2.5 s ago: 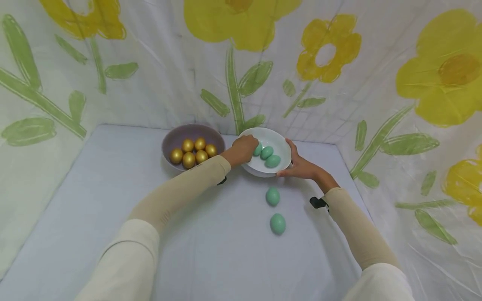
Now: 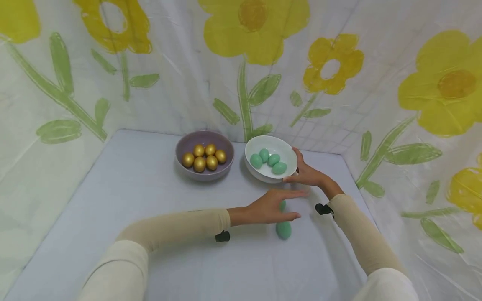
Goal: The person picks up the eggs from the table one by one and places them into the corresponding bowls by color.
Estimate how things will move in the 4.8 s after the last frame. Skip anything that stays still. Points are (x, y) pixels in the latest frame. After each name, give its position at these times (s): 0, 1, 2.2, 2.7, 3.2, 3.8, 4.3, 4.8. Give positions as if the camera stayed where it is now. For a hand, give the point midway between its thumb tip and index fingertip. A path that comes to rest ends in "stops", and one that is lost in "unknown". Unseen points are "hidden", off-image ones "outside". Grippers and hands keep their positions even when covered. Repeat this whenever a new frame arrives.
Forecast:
mint green egg: (282, 205) (278, 200) (286, 181) (271, 150) (261, 146) hidden hidden hidden
left hand: (300, 206) (281, 201) (289, 180) (274, 151) (262, 147) (255, 151) (253, 155) (253, 157)

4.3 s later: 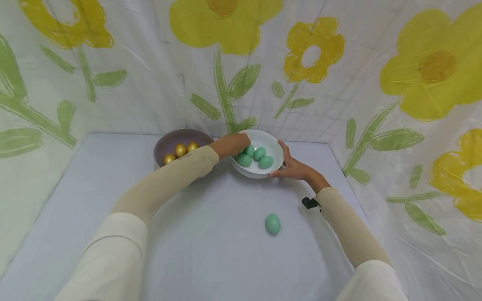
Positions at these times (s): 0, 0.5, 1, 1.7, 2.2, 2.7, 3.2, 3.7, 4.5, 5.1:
left hand: (237, 151) (238, 153) (238, 155) (240, 153) (264, 144) (280, 177) (280, 207) (275, 220) (276, 225) (278, 221)

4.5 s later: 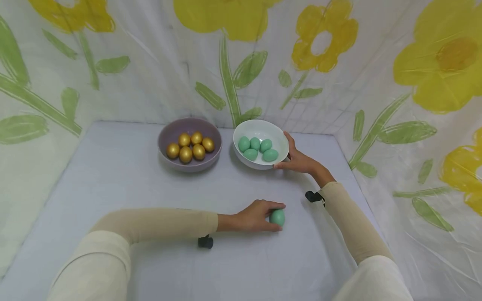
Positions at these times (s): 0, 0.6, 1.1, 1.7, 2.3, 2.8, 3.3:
mint green egg: (277, 217) (279, 212) (277, 177) (263, 145) (263, 147) (261, 151) (260, 151)
left hand: (280, 218) (282, 213) (280, 178) (265, 146) (263, 150) stops

